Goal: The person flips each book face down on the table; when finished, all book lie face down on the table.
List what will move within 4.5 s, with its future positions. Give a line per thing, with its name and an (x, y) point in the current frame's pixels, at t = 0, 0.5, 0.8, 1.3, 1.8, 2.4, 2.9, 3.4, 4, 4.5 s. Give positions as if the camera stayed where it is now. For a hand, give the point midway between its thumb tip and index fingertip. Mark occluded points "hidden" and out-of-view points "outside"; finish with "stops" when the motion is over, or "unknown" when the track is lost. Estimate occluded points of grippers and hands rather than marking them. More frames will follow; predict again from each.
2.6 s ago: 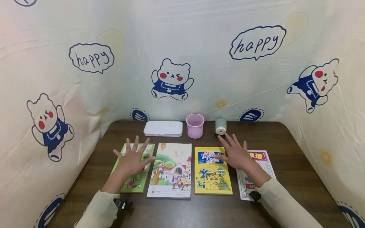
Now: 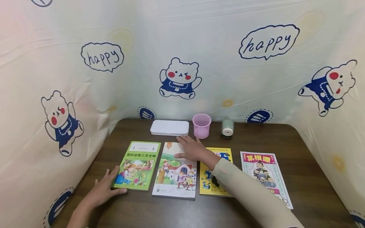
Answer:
left hand: (117, 178) (116, 178) (117, 179) (114, 181) (114, 181) (114, 181) (112, 179) (109, 173) (109, 170) (110, 169)
right hand: (170, 147) (161, 146) (156, 146) (152, 147) stops

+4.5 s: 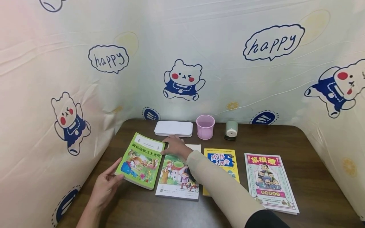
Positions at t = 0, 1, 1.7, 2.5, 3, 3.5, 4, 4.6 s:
left hand: (117, 166) (121, 165) (126, 165) (128, 165) (123, 166) (125, 170) (133, 171) (140, 174)
right hand: (156, 148) (150, 144) (143, 133) (141, 127) (137, 128) (138, 131) (144, 132) (151, 137)

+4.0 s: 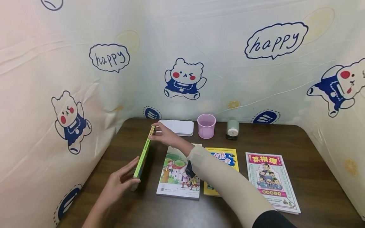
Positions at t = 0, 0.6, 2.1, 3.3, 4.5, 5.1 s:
left hand: (134, 170) (141, 173) (147, 179) stops
right hand: (145, 131) (152, 136) (157, 145) (157, 148) (166, 147) (179, 147)

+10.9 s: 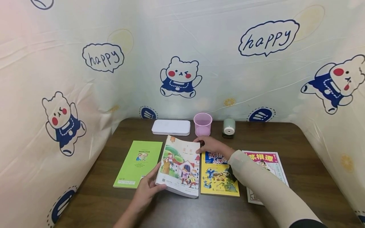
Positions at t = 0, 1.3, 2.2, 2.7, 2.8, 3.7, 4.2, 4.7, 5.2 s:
white book with cottage illustration: (179, 165) (180, 163) (179, 164) (171, 163) (170, 163) (163, 162) (168, 161) (173, 163) (176, 165)
left hand: (159, 174) (163, 171) (164, 175) (158, 175) (157, 175) (155, 174) (162, 172) (170, 173) (177, 176)
right hand: (189, 148) (176, 140) (167, 131) (161, 130) (160, 129) (159, 129) (164, 128) (170, 130) (177, 134)

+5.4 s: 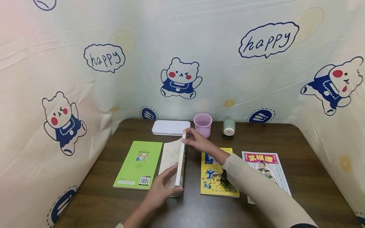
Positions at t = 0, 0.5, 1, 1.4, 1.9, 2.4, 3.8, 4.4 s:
left hand: (176, 177) (182, 180) (187, 185) (186, 191) (183, 191) (182, 191) unknown
right hand: (178, 135) (184, 140) (188, 145) (190, 147) (189, 149) (189, 150) (190, 149) (197, 149)

